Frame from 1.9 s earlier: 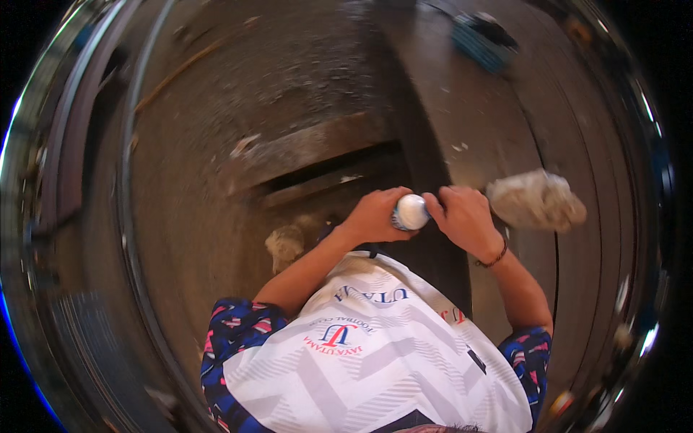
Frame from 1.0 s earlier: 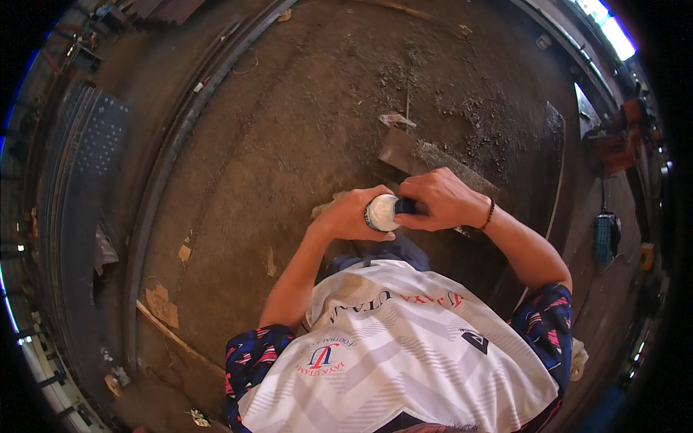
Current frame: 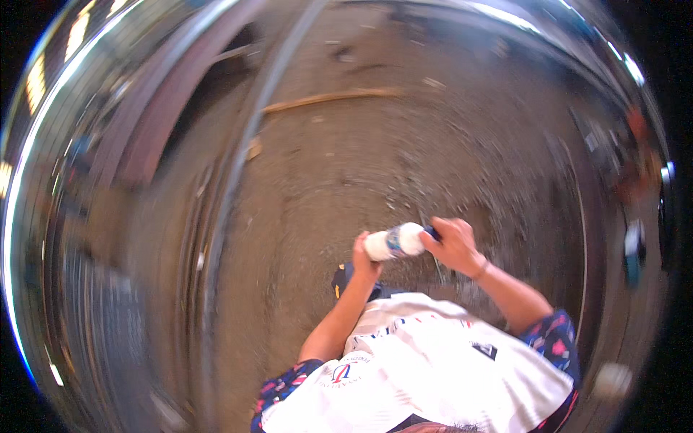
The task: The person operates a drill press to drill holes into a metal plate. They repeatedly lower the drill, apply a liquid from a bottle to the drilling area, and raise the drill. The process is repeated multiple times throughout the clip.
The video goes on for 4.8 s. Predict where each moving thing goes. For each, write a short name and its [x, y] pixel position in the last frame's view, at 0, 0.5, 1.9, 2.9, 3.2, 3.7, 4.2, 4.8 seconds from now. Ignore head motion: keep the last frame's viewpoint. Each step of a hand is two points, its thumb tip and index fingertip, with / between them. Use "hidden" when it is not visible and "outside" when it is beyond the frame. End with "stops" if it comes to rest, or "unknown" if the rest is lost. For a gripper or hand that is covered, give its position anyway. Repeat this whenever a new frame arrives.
plastic bottle of white liquid with blue cap: [397, 241] [453, 185] [595, 235] [614, 278] [615, 278] hidden hidden hidden
orange drill press with feed handles: [635, 162] [635, 162] [635, 162] hidden [646, 160] [633, 172] [631, 175] [630, 178]
left hand: [363, 233]/[374, 233] [432, 170]/[448, 182] [571, 137]/[570, 138] unknown
right hand: [421, 236]/[438, 237] [442, 198]/[468, 182] [598, 233]/[591, 231] [612, 266]/[614, 279] [612, 270]/[613, 283] [654, 196]/[654, 196] [640, 218]/[639, 219] [640, 221]/[637, 222]

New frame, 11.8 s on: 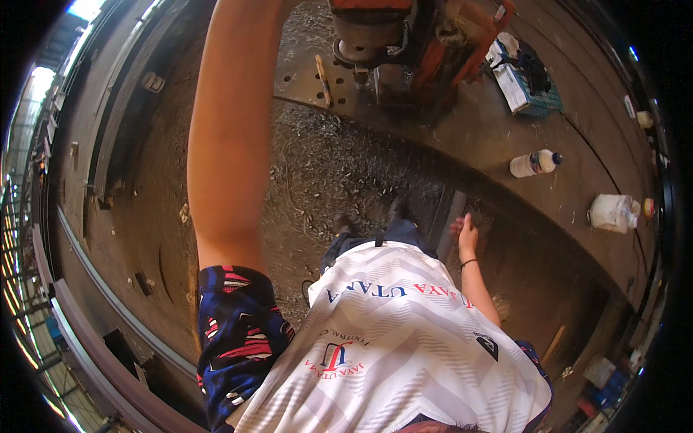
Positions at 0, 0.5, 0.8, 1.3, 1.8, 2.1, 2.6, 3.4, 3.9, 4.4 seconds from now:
orange drill press with feed handles: [417, 41] [390, 39] [373, 38] [351, 38] [328, 40] [314, 31] [316, 24] [442, 58] [438, 55] [435, 56]
right hand: [469, 213]/[456, 219] [430, 269]/[426, 274] [430, 250]/[427, 254] [524, 43]/[506, 31] unknown

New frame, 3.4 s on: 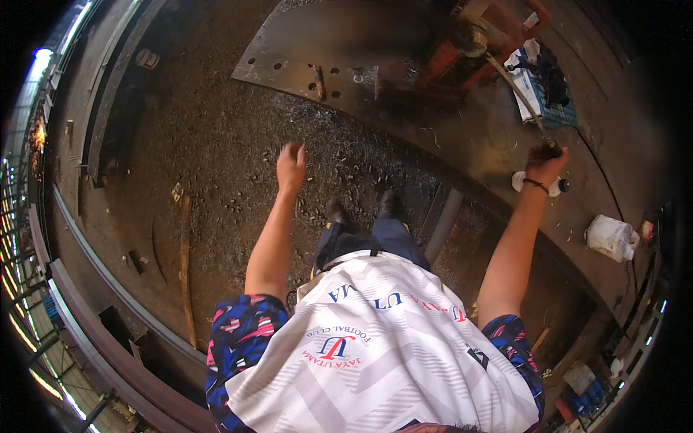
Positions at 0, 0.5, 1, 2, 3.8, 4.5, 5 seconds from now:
orange drill press with feed handles: [455, 54] [450, 50] [447, 51] [458, 30] [428, 46] [428, 42] [428, 39]
left hand: [302, 148]/[298, 146] [319, 96]/[311, 76] [302, 108]/[310, 88] [231, 32]/[259, 40] unknown
right hand: [565, 149]/[554, 143] [551, 152]/[540, 148] [551, 149]/[540, 145] [577, 107]/[551, 78] unknown

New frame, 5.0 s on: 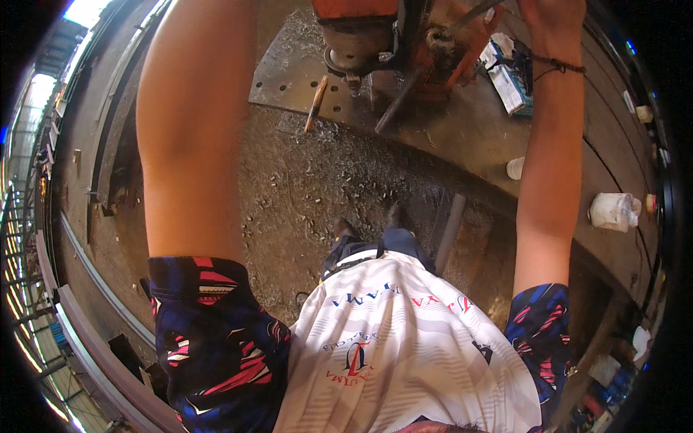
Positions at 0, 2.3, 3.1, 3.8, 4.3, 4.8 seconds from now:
orange drill press with feed handles: [403, 43] [413, 45] [424, 41] [436, 64] [431, 61] [408, 46]

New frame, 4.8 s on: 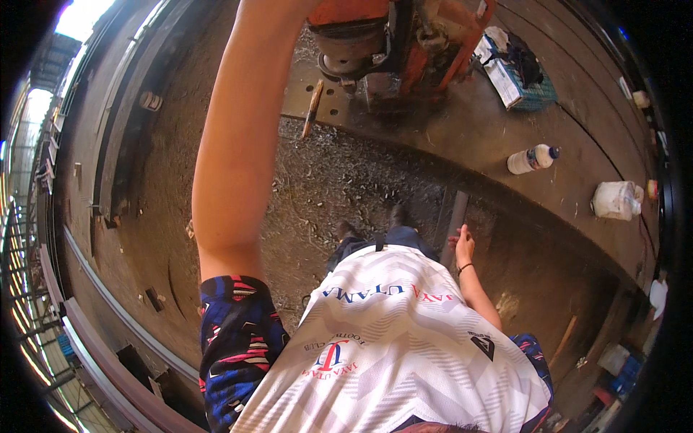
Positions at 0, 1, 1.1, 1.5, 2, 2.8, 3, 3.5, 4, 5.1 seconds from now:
orange drill press with feed handles: [401, 45] [334, 81] [330, 81] [371, 13] [402, 37] [403, 50] [390, 39] [386, 38] [371, 35] [419, 31]
right hand: [465, 223]/[456, 229] [429, 262]/[425, 269] [430, 262]/[426, 269] [435, 249]/[431, 256] [480, 246]/[472, 252] [474, 244]/[468, 250] [480, 228]/[476, 232] [485, 211]/[480, 219] [465, 221]/[462, 230] [431, 261]/[433, 271]

